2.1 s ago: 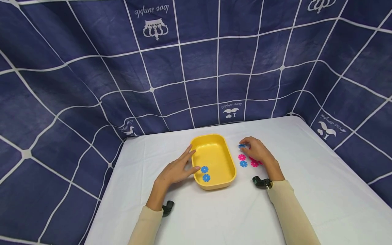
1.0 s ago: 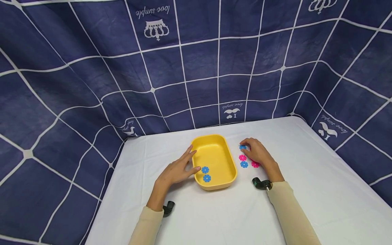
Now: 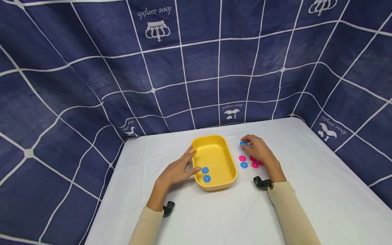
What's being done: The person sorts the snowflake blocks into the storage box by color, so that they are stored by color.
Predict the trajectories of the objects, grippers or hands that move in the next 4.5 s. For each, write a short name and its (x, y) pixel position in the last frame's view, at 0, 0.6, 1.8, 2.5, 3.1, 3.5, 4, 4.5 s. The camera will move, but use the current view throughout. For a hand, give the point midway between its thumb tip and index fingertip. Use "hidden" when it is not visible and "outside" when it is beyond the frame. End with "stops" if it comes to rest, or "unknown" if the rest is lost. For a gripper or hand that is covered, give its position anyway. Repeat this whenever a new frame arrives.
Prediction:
blue snowflake block: (244, 144) (243, 138) (232, 138) (217, 144) (207, 150) (202, 154) (201, 155) (202, 157)
right hand: (241, 145) (241, 139) (229, 140) (215, 147) (204, 153) (199, 157) (198, 158) (198, 161)

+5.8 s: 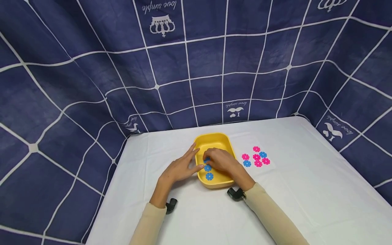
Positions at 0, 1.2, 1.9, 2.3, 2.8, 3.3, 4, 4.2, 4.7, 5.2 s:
right hand: (203, 163) (203, 163) (201, 158) (202, 154) (203, 152) (207, 149) (227, 137) (235, 134) (250, 129) (265, 127)

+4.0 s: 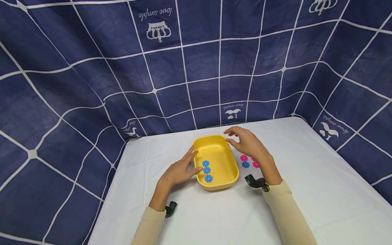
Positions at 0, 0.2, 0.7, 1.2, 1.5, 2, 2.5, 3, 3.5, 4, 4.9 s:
right hand: (225, 139) (232, 135) (246, 130) (262, 127) (263, 129) (262, 135) (261, 143) (260, 152) stops

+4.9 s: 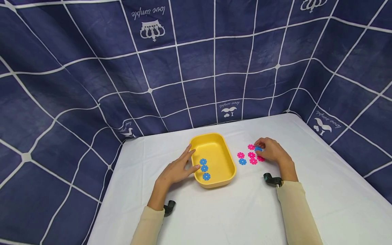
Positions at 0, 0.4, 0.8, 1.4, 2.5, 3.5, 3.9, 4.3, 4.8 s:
blue snowflake block: (258, 149) (259, 147) (259, 143) (260, 136) (258, 132) (245, 132) (237, 133) (232, 133) (224, 135)
right hand: (256, 151) (256, 149) (257, 144) (259, 136) (257, 133) (243, 134) (235, 135) (230, 136) (222, 137)

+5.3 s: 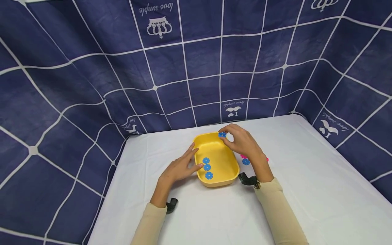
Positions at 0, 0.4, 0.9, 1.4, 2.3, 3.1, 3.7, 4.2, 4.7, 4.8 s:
blue snowflake block: (222, 135) (215, 134) (211, 135) (207, 135) (203, 151) (203, 153) stops
right hand: (219, 137) (212, 136) (207, 137) (204, 138) (199, 152) stops

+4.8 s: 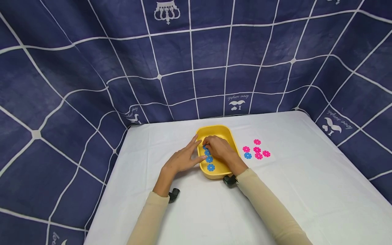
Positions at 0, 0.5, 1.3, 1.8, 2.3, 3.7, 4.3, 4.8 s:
right hand: (203, 146) (204, 143) (206, 139) (218, 133) (231, 129) (254, 131) (249, 144) (247, 153)

